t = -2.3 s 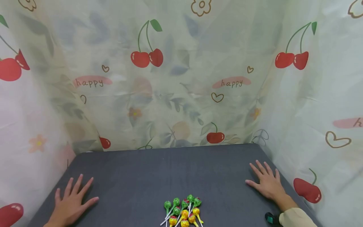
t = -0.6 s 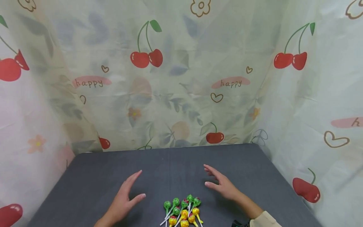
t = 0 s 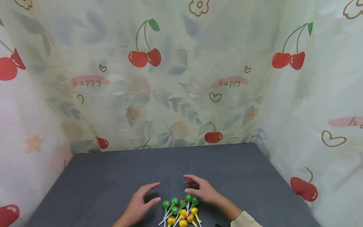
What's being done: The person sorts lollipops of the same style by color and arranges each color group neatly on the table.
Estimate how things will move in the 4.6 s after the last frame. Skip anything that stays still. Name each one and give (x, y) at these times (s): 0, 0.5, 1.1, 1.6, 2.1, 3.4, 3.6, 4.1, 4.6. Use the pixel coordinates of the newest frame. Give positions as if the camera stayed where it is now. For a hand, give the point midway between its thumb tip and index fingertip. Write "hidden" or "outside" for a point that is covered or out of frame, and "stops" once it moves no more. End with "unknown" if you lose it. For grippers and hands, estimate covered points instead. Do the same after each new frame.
green lollipop: (166, 205) (166, 205) (166, 204) (165, 203) (160, 186) (161, 166) stops
left hand: (161, 187) (168, 193) (169, 199) (169, 199) (163, 182) (163, 163) stops
right hand: (185, 181) (175, 191) (173, 197) (173, 199) (173, 199) (173, 199) (173, 199) (173, 199) (173, 193)

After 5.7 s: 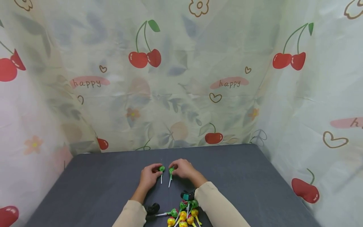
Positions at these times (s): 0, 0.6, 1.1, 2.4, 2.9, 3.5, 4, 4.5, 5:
right hand: (171, 168) (169, 164) (168, 165) (168, 166) (169, 165) (172, 164) (178, 171) (182, 183) (182, 197)

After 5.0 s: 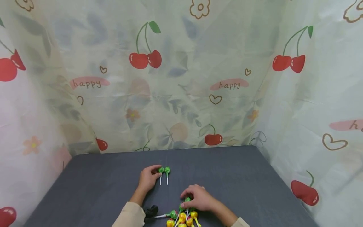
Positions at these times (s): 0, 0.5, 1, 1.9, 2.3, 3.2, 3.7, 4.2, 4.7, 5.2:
green lollipop: (182, 207) (183, 207) (181, 197) (181, 175) (181, 170) (175, 170) stops
right hand: (181, 198) (181, 202) (181, 194) (180, 172) (180, 167) (175, 166) stops

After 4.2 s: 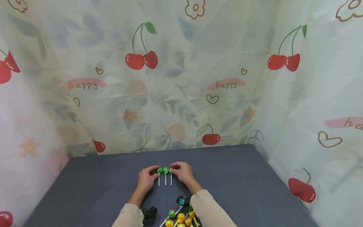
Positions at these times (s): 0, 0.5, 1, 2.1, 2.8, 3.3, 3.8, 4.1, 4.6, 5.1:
green lollipop: (171, 214) (171, 214) (171, 214) (171, 214) (171, 214) (171, 214) (171, 214) (171, 213) (172, 212) (174, 201)
right hand: (171, 166) (171, 167) (171, 167) (172, 166) (173, 167) (171, 182) (168, 202) (168, 209) (170, 210) (172, 199)

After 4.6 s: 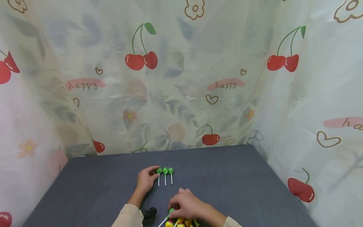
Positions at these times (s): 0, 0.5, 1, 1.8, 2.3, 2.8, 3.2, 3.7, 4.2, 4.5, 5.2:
green lollipop: (171, 212) (174, 201) (173, 199) (179, 180) (182, 174) (180, 172) (178, 171) stops
right hand: (169, 210) (171, 199) (171, 195) (178, 177) (180, 172) (179, 168) (177, 167) (176, 167) (176, 167) (177, 166) (181, 164)

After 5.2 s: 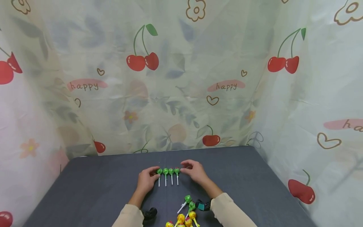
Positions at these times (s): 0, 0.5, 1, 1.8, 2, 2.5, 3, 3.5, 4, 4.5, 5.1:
green lollipop: (188, 199) (188, 199) (188, 199) (188, 199) (187, 197) (185, 187) (186, 179) (185, 174) (184, 170) stops
right hand: (181, 165) (183, 176) (183, 189) (185, 197) (185, 195) (183, 186) (184, 177) (184, 173) (183, 168) stops

